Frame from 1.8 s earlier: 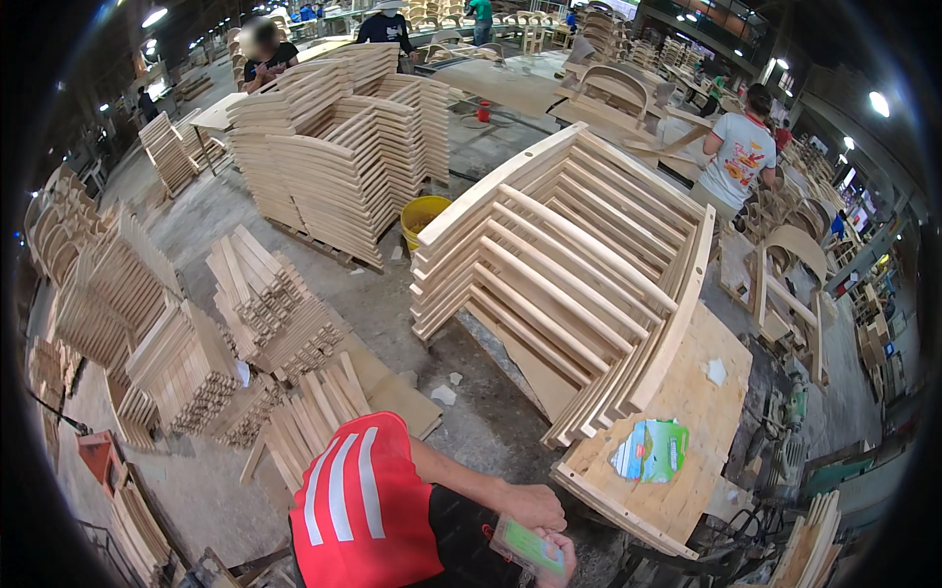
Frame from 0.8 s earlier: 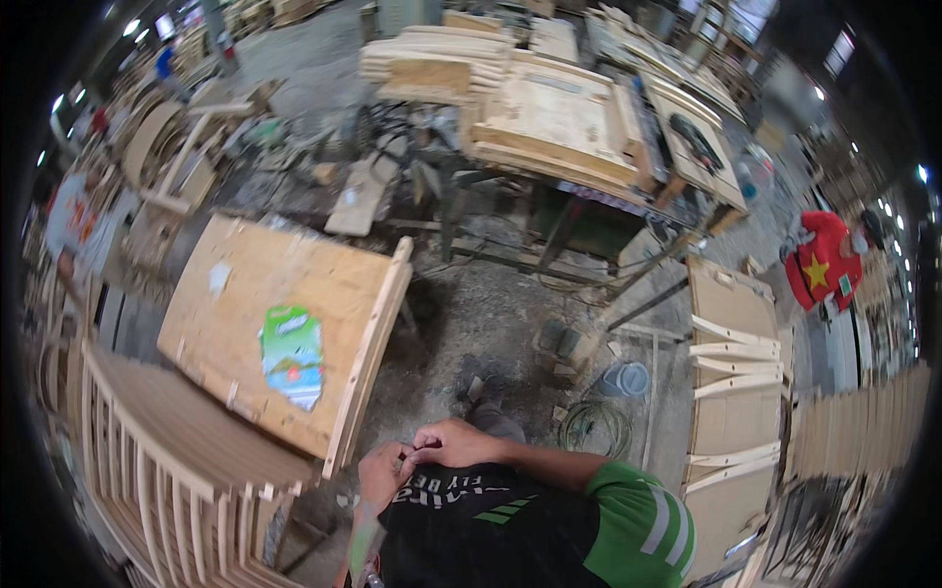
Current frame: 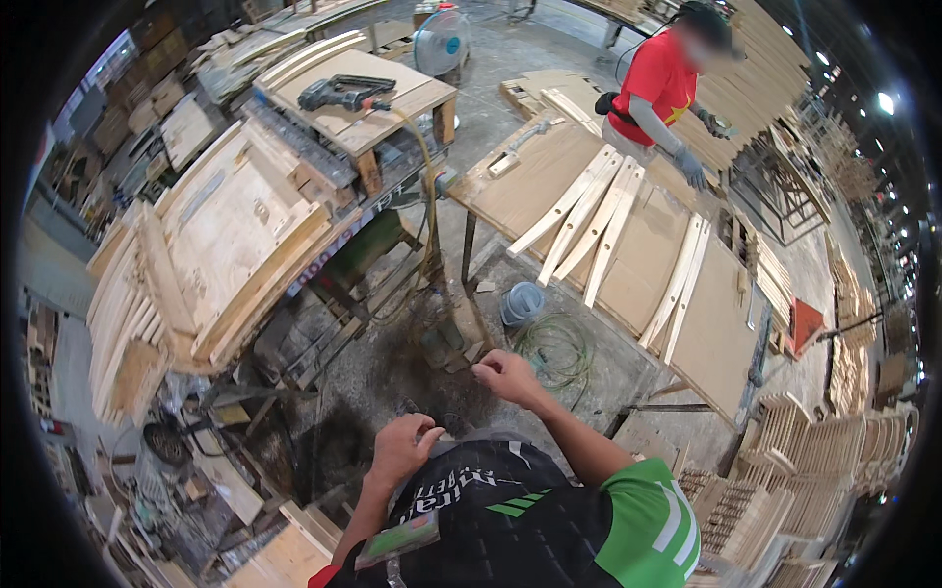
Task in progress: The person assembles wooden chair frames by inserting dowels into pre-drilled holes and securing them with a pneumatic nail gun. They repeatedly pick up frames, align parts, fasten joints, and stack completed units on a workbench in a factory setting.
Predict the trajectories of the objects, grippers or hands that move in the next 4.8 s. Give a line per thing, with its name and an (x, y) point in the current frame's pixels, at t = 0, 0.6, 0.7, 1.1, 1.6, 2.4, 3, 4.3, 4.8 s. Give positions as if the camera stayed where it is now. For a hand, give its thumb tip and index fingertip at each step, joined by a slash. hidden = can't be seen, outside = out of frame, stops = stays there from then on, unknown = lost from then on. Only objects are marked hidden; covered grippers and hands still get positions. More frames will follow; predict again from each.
curved wooden side rail with holes: (564, 201) (564, 201) (564, 201) (574, 181) (399, 112) (174, 260) (181, 273) (168, 259) (176, 274)
curved wooden side rail with holes: (580, 218) (580, 218) (589, 205) (588, 199) (508, 111) (280, 136) (279, 129) (257, 131) (257, 131)
round wooden dowel: hidden hidden hidden hidden hidden hidden hidden (147, 304) (217, 227)
left hand: (439, 432)/(431, 426) (494, 288)/(487, 277) (510, 268)/(504, 252) (534, 244)/(529, 242) (385, 233)/(384, 231) (205, 310)/(204, 326) (209, 326)/(201, 336) (206, 312)/(195, 317) (195, 228)/(207, 234)
right hand: (474, 369)/(482, 368) (537, 264)/(557, 256) (538, 263)/(558, 252) (540, 250)/(550, 249) (478, 233)/(491, 224) (318, 173)/(326, 158) (318, 165)/(317, 144) (143, 297)/(136, 293) (279, 185)/(278, 185)

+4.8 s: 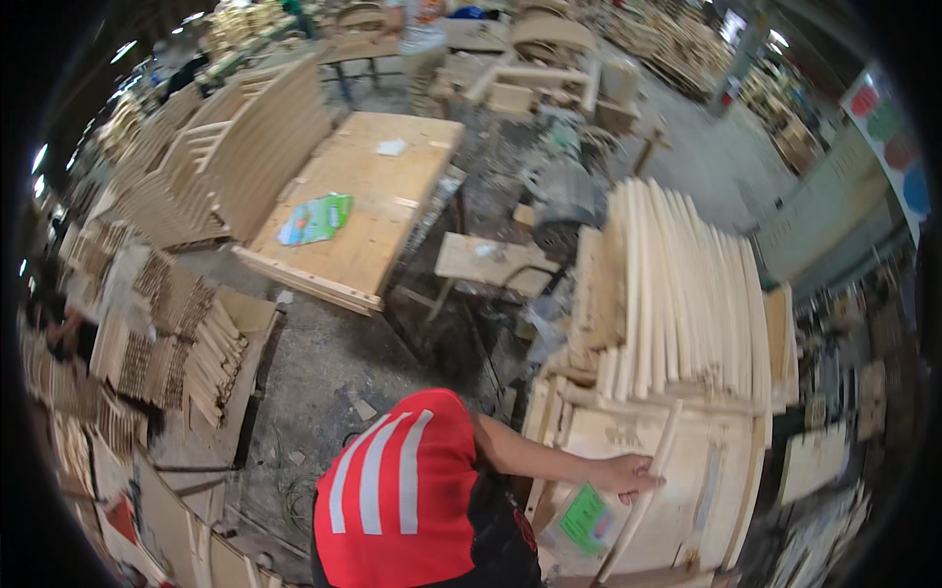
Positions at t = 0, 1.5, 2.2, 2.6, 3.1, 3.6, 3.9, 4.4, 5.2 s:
round wooden dowel: (645, 492) (610, 484) (619, 496) stops
flat curved wooden slat: outside outside outside outside outside outside (731, 508) (731, 481) (728, 472)
left hand: (658, 483)/(647, 481) (616, 455)/(615, 459) (614, 477)/(601, 477) (704, 579)/(704, 571) outside (634, 567)/(652, 565) (643, 508)/(658, 500) (666, 417)/(670, 415) (665, 418)/(668, 416)
right hand: (596, 576)/(604, 571) (601, 494)/(614, 491) (593, 550)/(612, 556) outside (579, 587)/outside outside/(691, 585) (695, 543)/(707, 544) (717, 496)/(733, 490) (721, 487)/(735, 478)

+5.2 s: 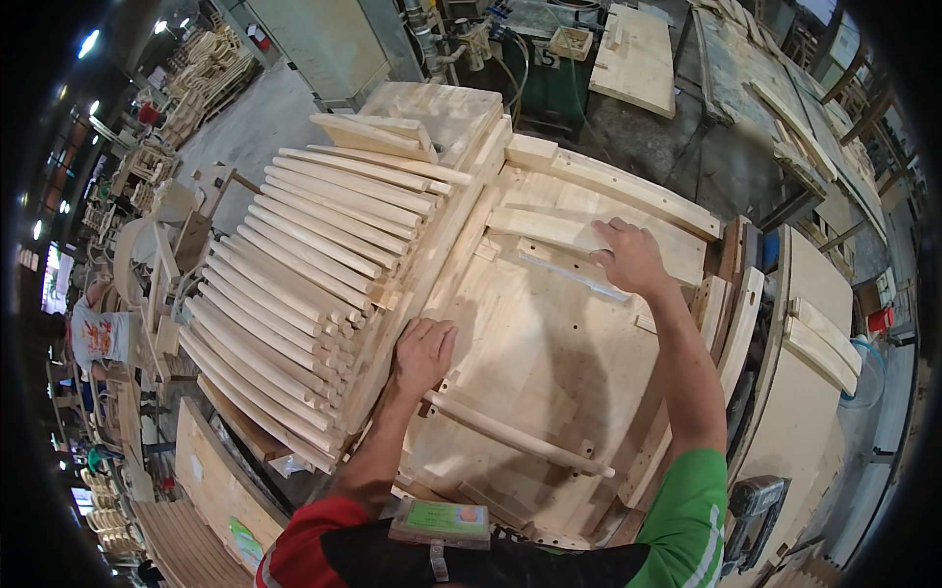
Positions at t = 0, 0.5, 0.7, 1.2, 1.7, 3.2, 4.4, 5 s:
curved wooden side rail with holes: (739, 338) (739, 338) (739, 338) (705, 405) (689, 410) (650, 406) (654, 398) (656, 400)
round wooden dowel: (515, 438) (515, 438) (515, 438) (515, 438) (540, 459) (510, 434) stops
flat curved wooden slat: (581, 238) (586, 251) (595, 247) (603, 256) (603, 256) (603, 256) (583, 248) (588, 249)
left hand: (452, 331)/(450, 326) (453, 330)/(453, 324) (454, 324)/(453, 319) (518, 365)/(518, 355) (568, 449)/(573, 434) (568, 462)/(576, 441) (649, 303)/(652, 273) (649, 285)/(653, 259)
right hand: (598, 257)/(597, 228) (582, 252)/(587, 245) (580, 257)/(596, 235) (632, 521)/(653, 518) (607, 497)/(605, 486) (583, 504)/(599, 510) (582, 507)/(599, 513) (581, 512)/(596, 518)

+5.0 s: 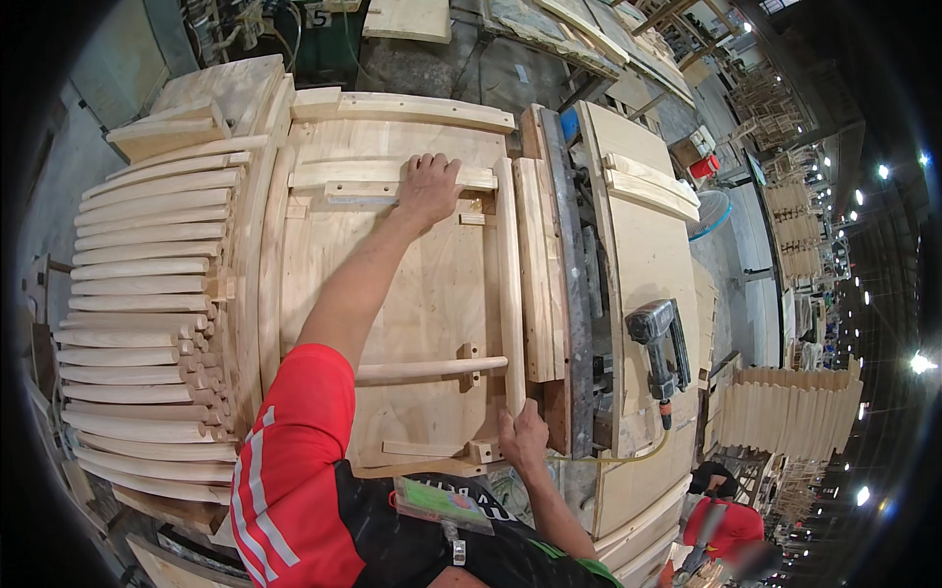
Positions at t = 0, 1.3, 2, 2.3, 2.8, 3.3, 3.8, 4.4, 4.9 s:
curved wooden side rail with holes: (511, 284) (510, 282) (499, 303) stops
pneumatic nail gun: (658, 347) (658, 347) (658, 347) (658, 347) (658, 347) (663, 337) (546, 410) (500, 411) (485, 417)
left hand: (461, 186)/(457, 162) (463, 200)/(452, 164) (434, 206)/(411, 159) (437, 205)/(413, 158) (431, 205)/(411, 157) (454, 211)/(421, 178) (484, 401)/(503, 416) (445, 385)/(464, 391) (428, 416)/(444, 427)
right hand: (504, 413)/(520, 411) (505, 411)/(523, 412) (435, 443)/(441, 435) (435, 443)/(442, 436) (436, 446)/(440, 439) (652, 350)/(675, 327) (541, 449)/(553, 401) (475, 441)/(502, 412) (488, 468)/(485, 420)

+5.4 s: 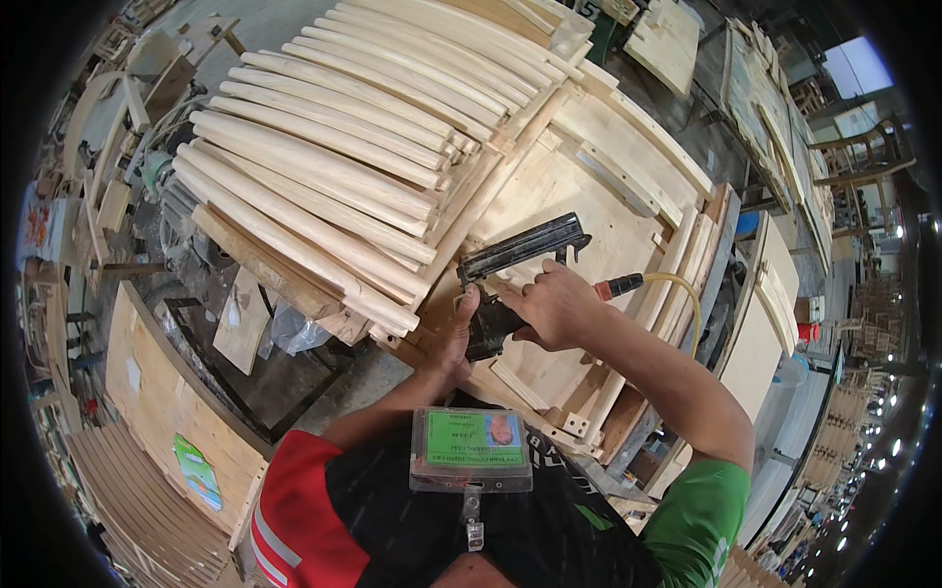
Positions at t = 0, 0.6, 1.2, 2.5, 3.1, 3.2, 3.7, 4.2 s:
curved wooden side rail with holes: (489, 198) (489, 198) (504, 174) (589, 229) hidden hidden hidden hidden
curved wooden side rail with holes: (656, 301) (656, 301) (656, 301) (760, 400) hidden hidden hidden hidden
round wooden dowel: (545, 306) (545, 306) (545, 306) (632, 383) (335, 571) outside hidden hidden
flat curved wooden slat: (618, 159) (618, 159) (618, 159) (768, 188) hidden hidden hidden hidden
pneumatic nail gun: (512, 287) (512, 287) (699, 402) hidden hidden hidden hidden hidden
left hand: (474, 287)/(495, 294) (473, 283)/(488, 292) (444, 312)/(450, 278) (518, 346)/(513, 315) outside/(263, 570) outside outside unknown
right hand: (525, 336)/(508, 288) (520, 341)/(511, 293) (685, 411)/(703, 416) (662, 463)/(685, 447) (657, 472)/(698, 438) (532, 569)/(582, 545) unknown

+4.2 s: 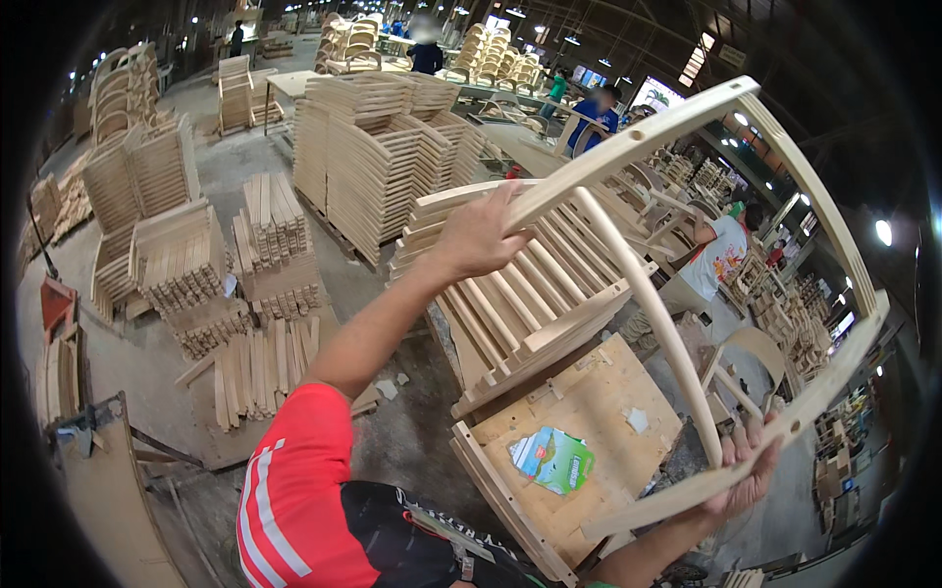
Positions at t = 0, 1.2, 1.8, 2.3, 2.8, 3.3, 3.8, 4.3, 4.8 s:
curved wooden side rail with holes: (611, 154) (505, 174) (500, 169) (472, 156) (472, 156) hidden hidden hidden hidden
curved wooden side rail with holes: (773, 434) (624, 323) (621, 332) (626, 323) hidden hidden hidden hidden hidden
round wooden dowel: (659, 316) (547, 223) (538, 212) (521, 196) hidden hidden hidden hidden hidden
flat curved wooden slat: (821, 191) (597, 180) (580, 164) (558, 159) hidden hidden hidden hidden hidden
left hand: (532, 236)/(520, 188) (472, 198)/(465, 188) (467, 197)/(463, 187) (453, 234)/(453, 238) (494, 529)/(490, 530) outside outside unknown
right hand: (781, 440)/(773, 409) (626, 288)/(625, 297) (627, 291)/(620, 295) (633, 393)/(630, 393) outside/(441, 586) outside outside unknown

